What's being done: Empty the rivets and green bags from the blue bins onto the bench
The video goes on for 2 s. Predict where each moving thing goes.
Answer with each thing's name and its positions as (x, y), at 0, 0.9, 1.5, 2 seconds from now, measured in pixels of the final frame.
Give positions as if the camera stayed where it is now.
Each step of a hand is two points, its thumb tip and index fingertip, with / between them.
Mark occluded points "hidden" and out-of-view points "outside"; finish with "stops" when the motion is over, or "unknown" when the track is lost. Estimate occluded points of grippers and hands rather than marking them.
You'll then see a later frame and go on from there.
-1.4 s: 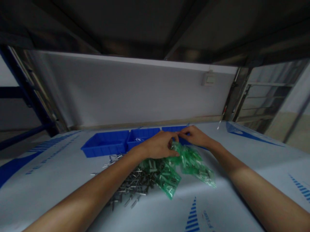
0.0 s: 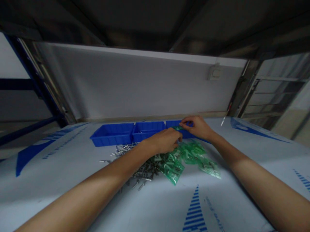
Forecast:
green plastic bag of parts: (186, 153) (183, 137) (186, 124) (180, 128)
left hand: (176, 146)/(180, 144) (182, 131)/(181, 133) (193, 145)/(184, 139) (185, 153)/(182, 142)
right hand: (180, 125)/(179, 126) (180, 122)/(179, 125) (184, 122)/(188, 117) (183, 123)/(183, 125)

